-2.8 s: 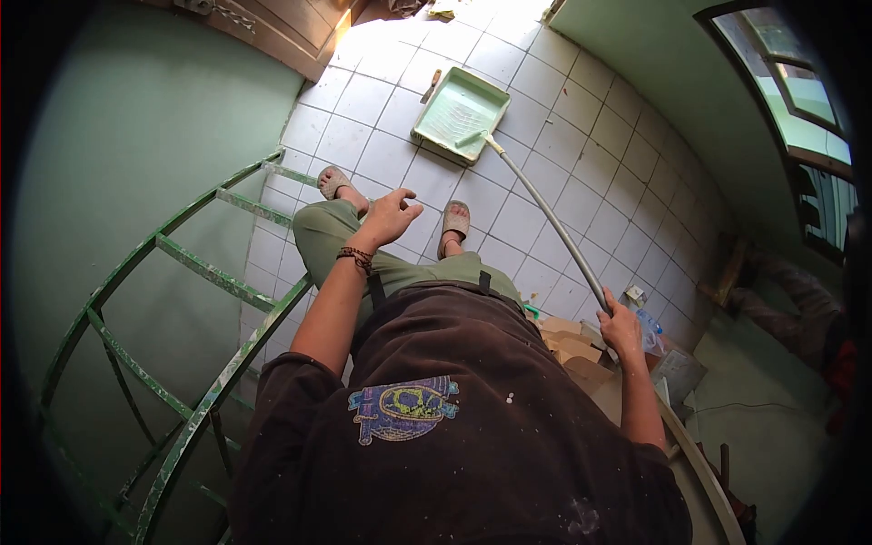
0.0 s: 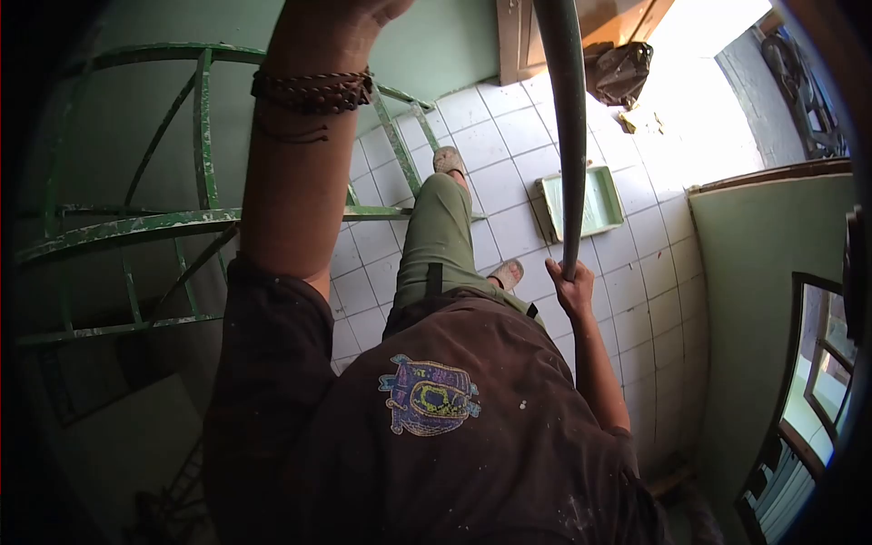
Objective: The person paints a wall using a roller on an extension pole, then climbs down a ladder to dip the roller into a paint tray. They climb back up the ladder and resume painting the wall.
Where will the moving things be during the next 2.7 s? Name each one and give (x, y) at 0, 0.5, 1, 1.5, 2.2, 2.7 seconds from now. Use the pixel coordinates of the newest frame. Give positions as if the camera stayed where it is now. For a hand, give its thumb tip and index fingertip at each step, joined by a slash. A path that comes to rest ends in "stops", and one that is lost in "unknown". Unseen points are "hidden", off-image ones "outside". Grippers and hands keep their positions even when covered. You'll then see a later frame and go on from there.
right hand: (551, 261)/(563, 275) (516, 150)/(541, 175) outside unknown

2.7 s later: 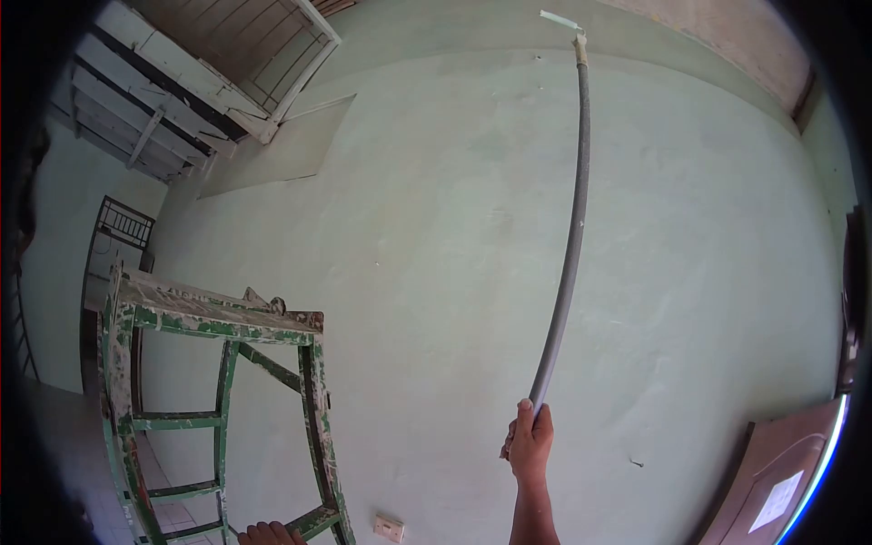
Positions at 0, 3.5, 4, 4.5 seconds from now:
paint roller on gray extension pole: (579, 218) hidden (505, 74) (508, 49)

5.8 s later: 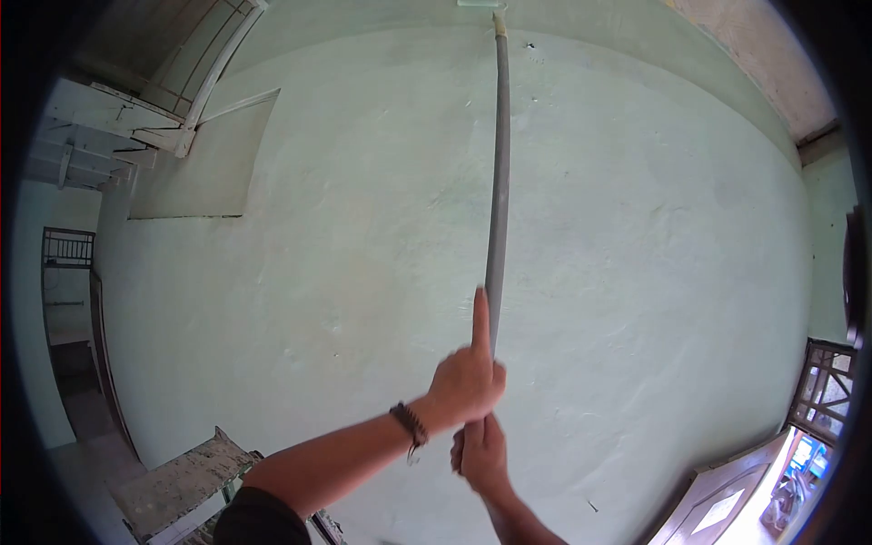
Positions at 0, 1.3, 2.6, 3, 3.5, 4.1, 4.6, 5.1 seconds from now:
paint roller on gray extension pole: (500, 218) (503, 70) (462, 156) (462, 221) (445, 105) (445, 160) (466, 237) (461, 260)
left hand: (493, 366)/(468, 296) (479, 262)/(440, 225) (319, 361)/(307, 367) (325, 354)/(316, 345) (332, 359)/(322, 345) (339, 367)/(327, 354) (335, 370)/(323, 354) (337, 375)/(324, 360)
right hand: (471, 411)/(463, 428) (502, 158)/(488, 188) (456, 320)/(449, 346) (436, 433)/(431, 452) (451, 223)/(447, 255) (446, 323)/(436, 357) (443, 446)/(444, 461) (429, 477)/(431, 487)

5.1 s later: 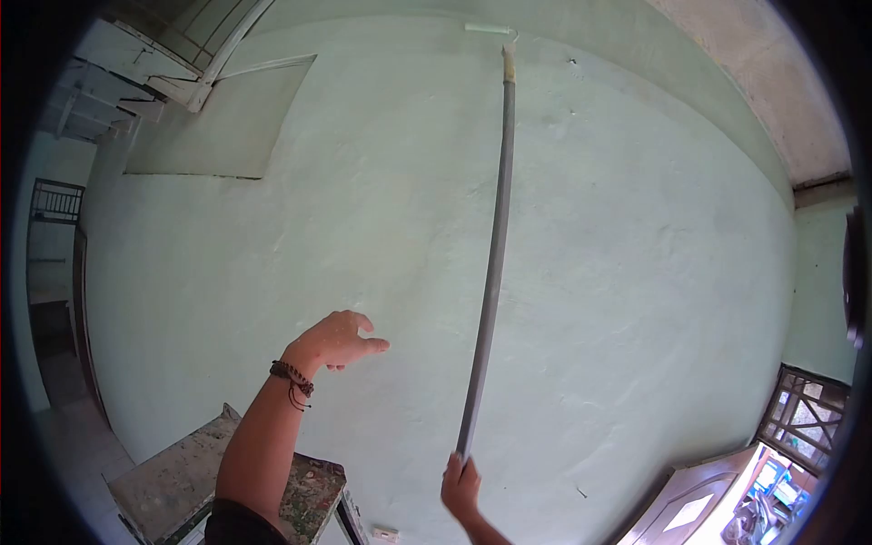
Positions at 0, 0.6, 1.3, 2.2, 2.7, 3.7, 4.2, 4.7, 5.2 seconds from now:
paint roller on gray extension pole: (497, 249) (480, 273) (485, 267) (523, 244) (512, 274) (568, 181) (549, 260) (538, 268) (540, 252)
left hand: (384, 350)/(363, 335) (394, 351)/(370, 334) (409, 353)/(382, 331) (405, 350)/(378, 328) (408, 354)/(379, 334) (400, 354)/(374, 330) stops
right hand: (453, 456)/(451, 466) (431, 487)/(433, 496) (437, 475)/(437, 483) (485, 441)/(479, 456) (467, 480)/(467, 489) (546, 336)/(535, 364) (494, 464)/(487, 478) (486, 469)/(483, 480) (495, 445)/(492, 458)

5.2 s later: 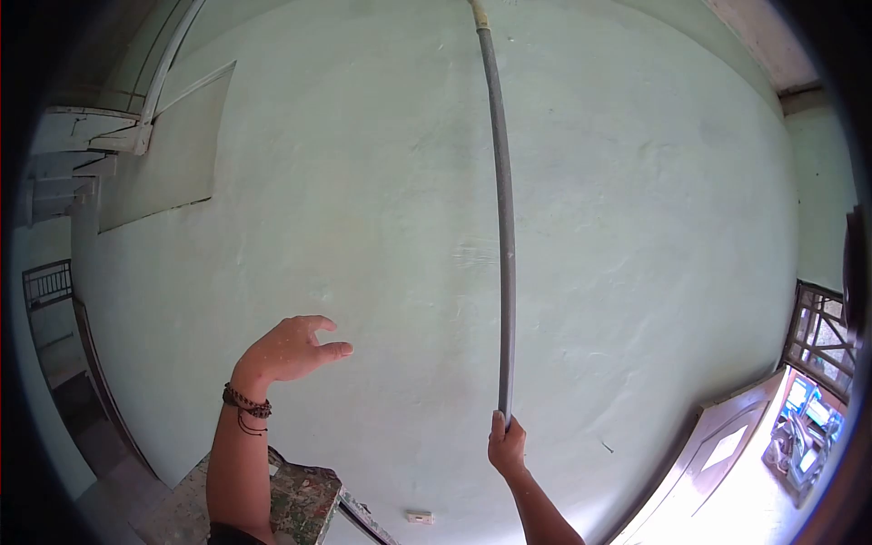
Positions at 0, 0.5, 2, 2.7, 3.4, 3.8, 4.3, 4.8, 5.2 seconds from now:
paint roller on gray extension pole: (504, 198) (501, 205) (521, 181) (518, 217) (538, 210) (550, 206) (543, 131) (547, 107) (542, 163)
left hand: (351, 352)/(326, 333) (346, 352)/(322, 333) (538, 281)/(541, 256) (536, 365)/(546, 338) unknown
right hand: (495, 419)/(495, 432) (489, 433)/(485, 448) (506, 404)/(507, 421) (505, 458)/(505, 471) unknown

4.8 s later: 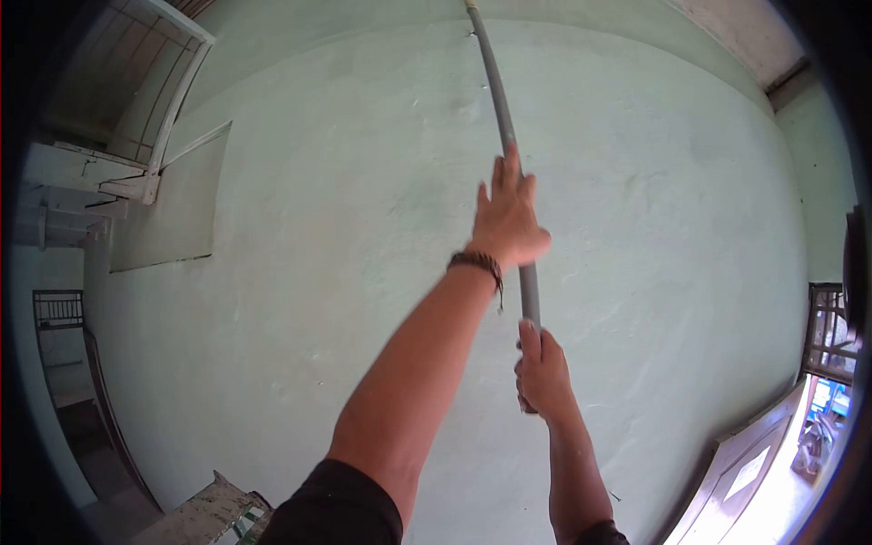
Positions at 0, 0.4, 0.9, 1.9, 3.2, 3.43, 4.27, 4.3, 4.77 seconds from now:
paint roller on gray extension pole: (511, 157) (513, 216) (510, 229) (511, 290) (559, 297) (555, 248) (548, 326) stops
left hand: (529, 236)/(527, 187) (530, 325)/(536, 283) (530, 357)/(537, 320) (528, 474)/(539, 443) (570, 479)/(582, 454) (571, 402)/(581, 377) (562, 521)/(568, 500) (561, 521)/(569, 500) (556, 526)/(566, 508)
right hand: (526, 332)/(523, 358) (516, 416)/(518, 431) (511, 447)/(513, 458) (504, 536)/(507, 535) (543, 537)/outside (546, 478)/(545, 492) outside outside outside

